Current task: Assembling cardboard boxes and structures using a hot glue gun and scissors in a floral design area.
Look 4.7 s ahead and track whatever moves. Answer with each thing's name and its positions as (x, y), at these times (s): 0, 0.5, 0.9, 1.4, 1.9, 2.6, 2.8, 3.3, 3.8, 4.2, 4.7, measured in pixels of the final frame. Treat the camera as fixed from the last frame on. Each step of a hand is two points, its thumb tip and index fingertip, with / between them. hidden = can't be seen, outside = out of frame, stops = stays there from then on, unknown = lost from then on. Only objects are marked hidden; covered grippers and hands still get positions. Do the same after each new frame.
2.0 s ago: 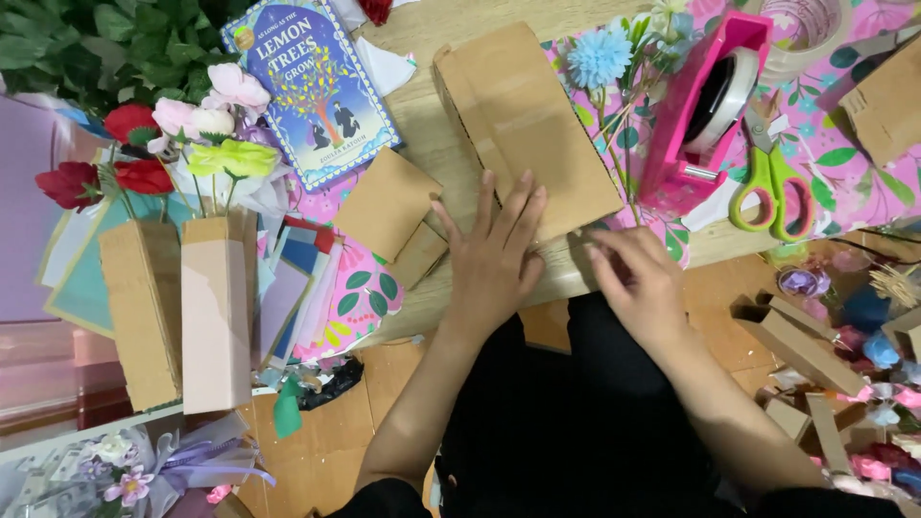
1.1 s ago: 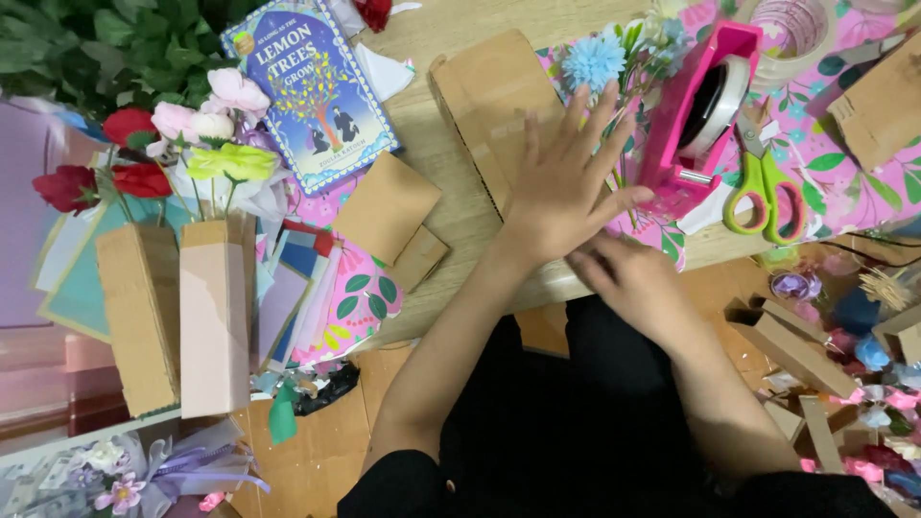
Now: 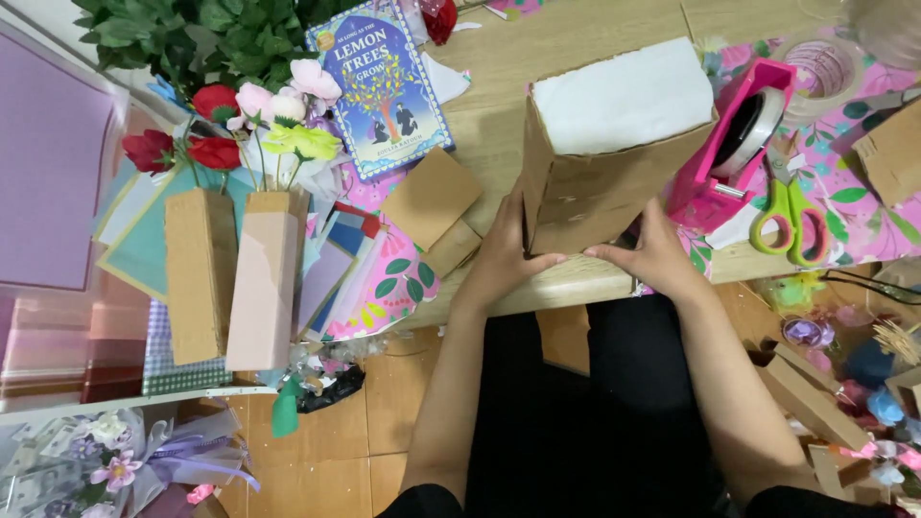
large brown cardboard box: (612, 151) (515, 118) (562, 130) (562, 139) stops
small folded cardboard piece: hidden hidden (574, 222) (619, 244) (602, 259) (599, 246) (599, 245) (599, 249) (601, 246) (599, 235) (633, 271)
left hand: (569, 259)/(525, 176) (548, 207)/(511, 171) (528, 171)/(518, 177) (583, 252)/(570, 226) (597, 285)/(603, 284) (601, 275)/(603, 283) (594, 274)/(603, 278) (591, 274)/(596, 281) (589, 276)/(593, 277) (584, 267)/(589, 269) (623, 297)/(624, 296)
right hand: (587, 259)/(619, 194) (671, 204)/(685, 185) (585, 216)/(599, 208) (629, 259)/(646, 236) (609, 290)/(612, 284) (618, 275)/(609, 275) (618, 269)/(610, 272) (615, 271)/(617, 278) (614, 279)/(617, 282) (619, 263)/(626, 262) (642, 320)/(628, 302)

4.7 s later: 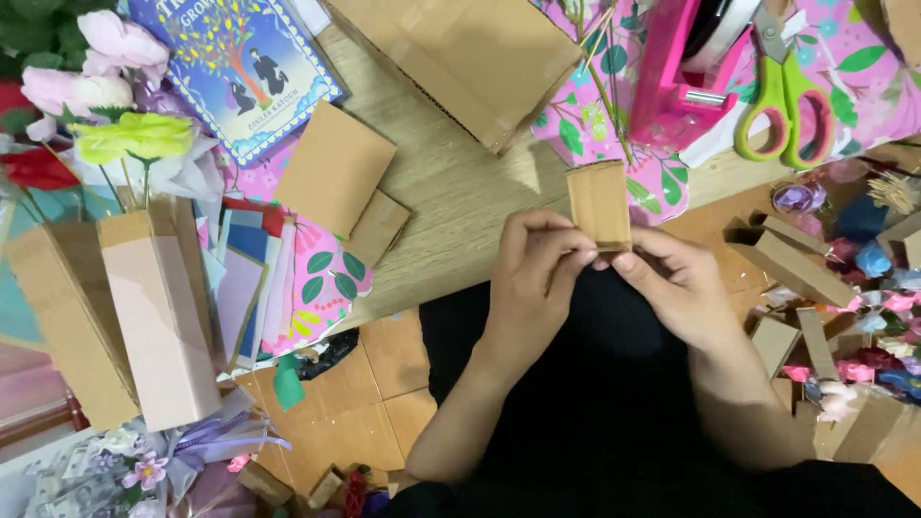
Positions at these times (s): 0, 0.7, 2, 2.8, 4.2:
small folded cardboard piece: (600, 206) (614, 240) (599, 252) (606, 240) (585, 212)
left hand: (589, 246)/(590, 245) (633, 313)/(581, 242) (601, 296)/(602, 264) (597, 294)/(595, 245) (574, 225)/(558, 215)
right hand: (616, 260)/(599, 239) (635, 266)/(626, 291) (627, 278)/(614, 313) (631, 266)/(609, 294) (593, 231)/(599, 216)

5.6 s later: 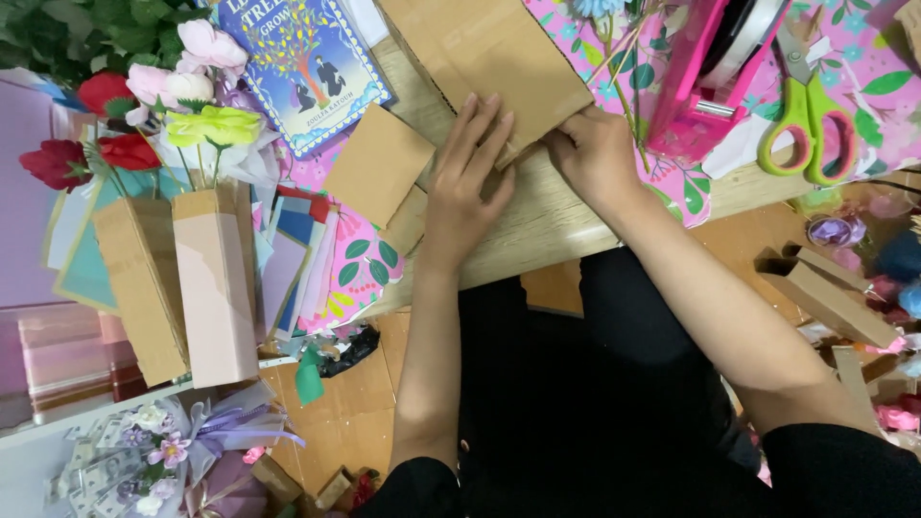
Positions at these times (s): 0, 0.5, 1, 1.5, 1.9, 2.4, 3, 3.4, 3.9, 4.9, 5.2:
small folded cardboard piece: hidden hidden hidden hidden hidden hidden hidden hidden hidden (688, 211) (770, 246)
left hand: (511, 173)/(514, 116) (507, 162)/(512, 110) (506, 164)/(515, 111) (502, 162)/(512, 111) (496, 159)/(514, 116) (490, 164)/(528, 126) (558, 158)/(532, 76) (557, 156)/(552, 74) (511, 171)/(527, 123) (689, 227)/(688, 207) (747, 240)/(767, 223)
right hand: (551, 137)/(542, 119) (540, 143)/(551, 129) (530, 151)/(552, 156) (546, 144)/(554, 142) (544, 142)/(550, 149) (539, 139)/(552, 147) (598, 147)/(585, 69) (589, 145)/(597, 112) (530, 147)/(531, 158) outside outside

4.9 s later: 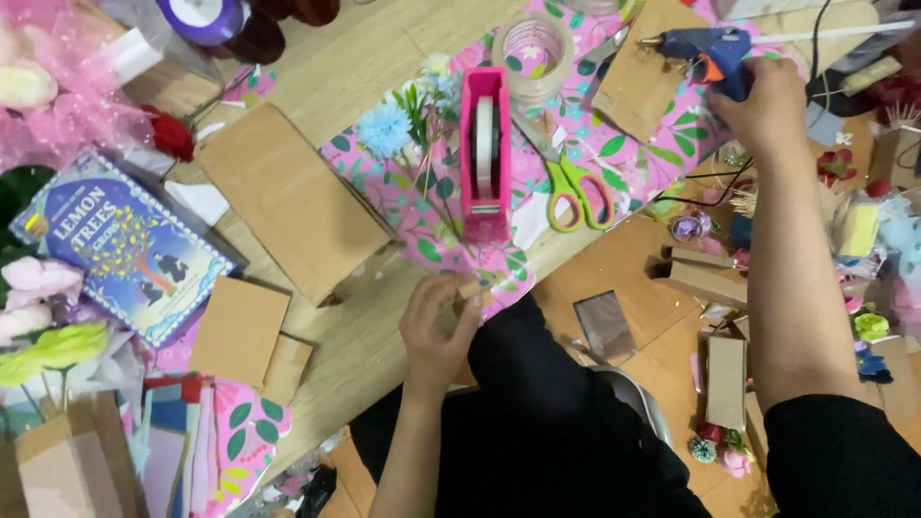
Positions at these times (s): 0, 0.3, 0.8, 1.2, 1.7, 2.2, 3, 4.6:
small folded cardboard piece: (472, 289) (534, 298) (481, 296) (420, 325) (416, 329) (416, 328) (418, 327) (404, 316)
blue hot glue gun: (711, 53) (703, 72) (637, 248) (569, 318) (550, 318) (556, 310) (567, 296) (615, 82)
left hand: (479, 300)/(469, 287) (519, 298)/(523, 282) (460, 309)/(456, 288) (403, 339)/(400, 326) (399, 343)/(397, 328) (402, 340)/(395, 325) (402, 339)/(398, 323) (398, 337)/(388, 322)
right hand: (714, 106)/(741, 77) (720, 117)/(710, 102) (649, 291)/(618, 264) (582, 348)/(560, 326) (565, 342)/(547, 321) (571, 337)/(559, 312) (577, 325)/(567, 304) (613, 203)/(612, 199)

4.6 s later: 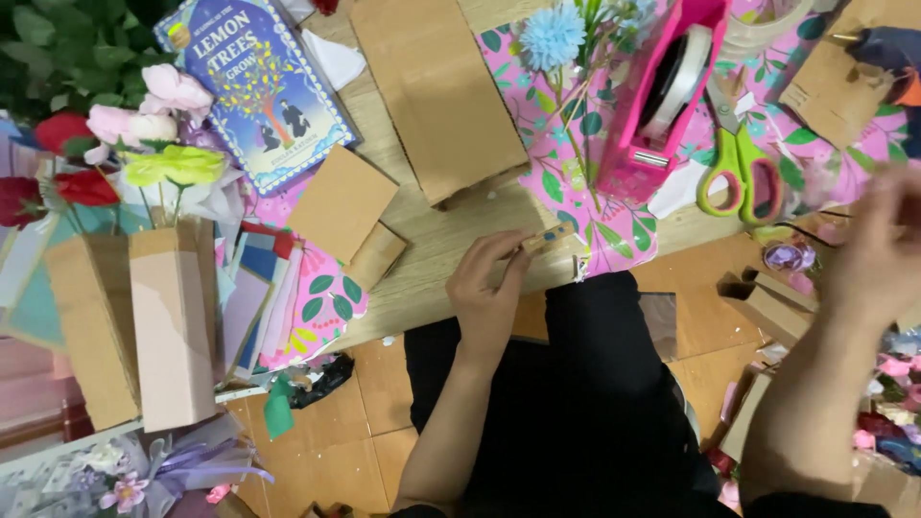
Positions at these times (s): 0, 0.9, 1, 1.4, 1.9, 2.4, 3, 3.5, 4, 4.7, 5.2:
small folded cardboard piece: (544, 239) (491, 226) (502, 224) (557, 227) (555, 235) (555, 239) (562, 245) (554, 240) (493, 240) (469, 240) (488, 229)
blue hot glue gun: (892, 50) outside outside (797, 265) (734, 294) (731, 291) (757, 276) (742, 284) outside (872, 57) hidden
left hand: (529, 258)/(528, 240) (501, 247)/(504, 243) (506, 241)/(513, 236) (552, 254)/(552, 258) (552, 253)/(555, 254) (552, 261)/(555, 258) (559, 268)/(563, 269) (549, 264)/(553, 263) (500, 258)/(498, 245) (474, 252)/(461, 244) (460, 233)/(463, 224)
right hand: (805, 197)/(808, 191) (897, 111)/(884, 83) (917, 113)/(904, 78) (813, 307)/(781, 237) (738, 327)/(736, 299) (728, 321)/(713, 289) (748, 301)/(733, 279) (731, 309)/(726, 286) outside (830, 143)/(836, 138) (505, 220)/(504, 207)

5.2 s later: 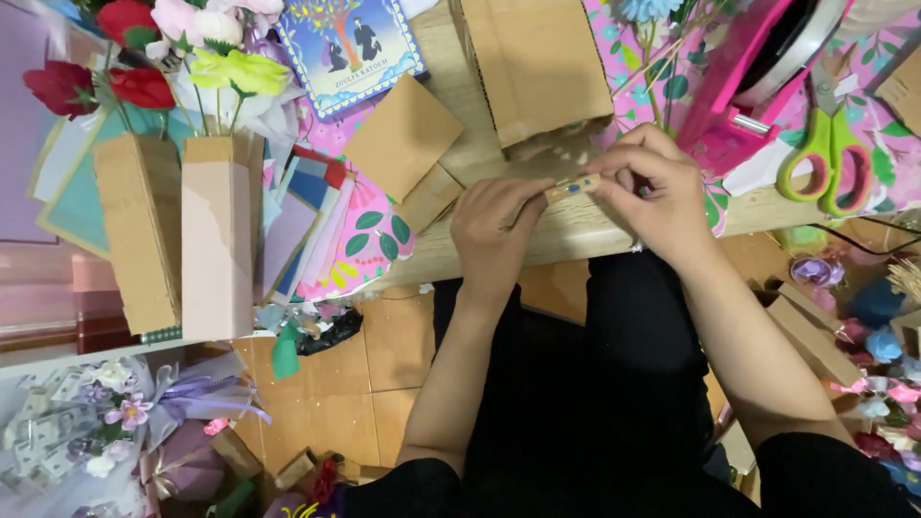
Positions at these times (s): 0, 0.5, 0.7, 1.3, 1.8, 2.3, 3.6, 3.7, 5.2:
large brown cardboard box: (535, 55) (544, 55) (554, 47) (574, 45) (560, 47) (558, 50) (563, 52) (562, 52) (547, 35)
small folded cardboard piece: (571, 189) (576, 167) (583, 144) (573, 85) (577, 94) hidden hidden hidden hidden
left hand: (544, 188)/(553, 177) (528, 137)/(546, 86) (533, 111)/(545, 63) (536, 61)/(549, 21) (534, 100)/(542, 60) (531, 92)/(540, 66) (538, 81)/(551, 39) stops
right hand: (585, 183)/(589, 169) (596, 157)/(584, 149) (611, 135)/(595, 124) (592, 81)/(595, 75) (596, 99)/(596, 92) (584, 93)/(579, 80) (576, 92)/(575, 80) (580, 91)/(575, 81) (563, 124)/(544, 105)

